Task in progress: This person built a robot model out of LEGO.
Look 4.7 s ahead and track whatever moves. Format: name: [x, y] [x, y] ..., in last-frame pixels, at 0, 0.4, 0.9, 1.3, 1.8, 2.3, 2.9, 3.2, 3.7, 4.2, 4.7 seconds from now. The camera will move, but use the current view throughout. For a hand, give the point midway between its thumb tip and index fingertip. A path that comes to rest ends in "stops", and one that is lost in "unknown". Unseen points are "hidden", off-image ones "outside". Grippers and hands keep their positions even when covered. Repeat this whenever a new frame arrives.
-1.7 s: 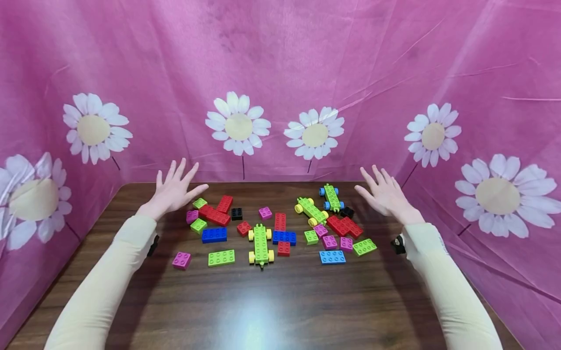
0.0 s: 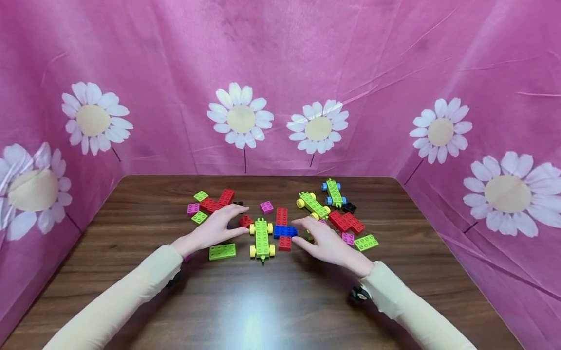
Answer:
left hand: [252, 222] [259, 225] [260, 226] [259, 228] [260, 232] [260, 235] stops
right hand: [297, 234] [283, 247] [277, 250] [275, 254] [276, 259] [276, 262] [276, 263] [276, 262] [284, 246] [284, 210] [276, 205]

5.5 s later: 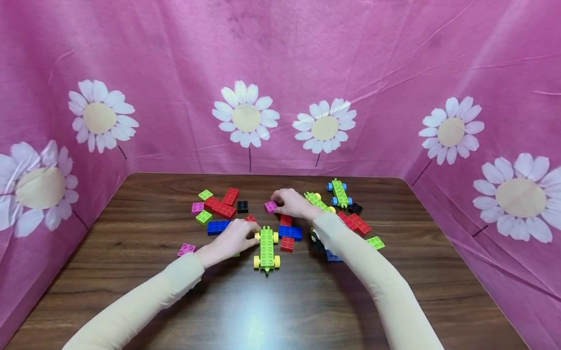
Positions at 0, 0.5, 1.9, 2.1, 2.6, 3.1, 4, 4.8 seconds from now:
small pink square brick: [271, 206] [271, 205] [275, 228] [273, 232] [271, 236] stops
right hand: [277, 207] [278, 205] [281, 230] [280, 233] [277, 238] [276, 240] stops

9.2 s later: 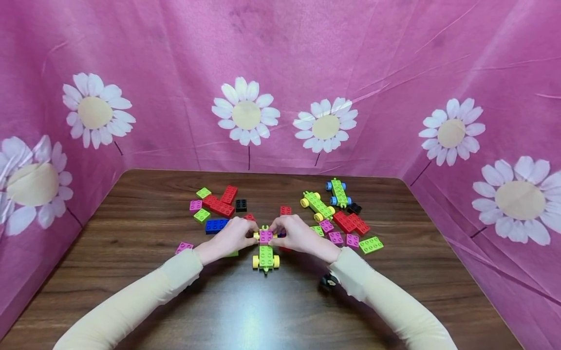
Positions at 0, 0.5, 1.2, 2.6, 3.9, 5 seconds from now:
right hand: [273, 240] [273, 241] [273, 240] [275, 239] [303, 224] [347, 218]

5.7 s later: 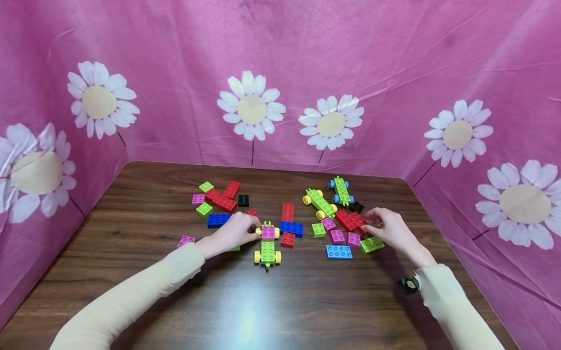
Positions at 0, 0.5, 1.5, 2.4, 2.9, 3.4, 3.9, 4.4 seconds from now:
lime green rectangular plate: [372, 244] [371, 244] [371, 242] [342, 219] [316, 220] [295, 224] [280, 230] [277, 232]
right hand: [372, 224] [376, 236] [383, 247] [352, 224] [324, 224] [302, 228] [286, 233] [283, 234]

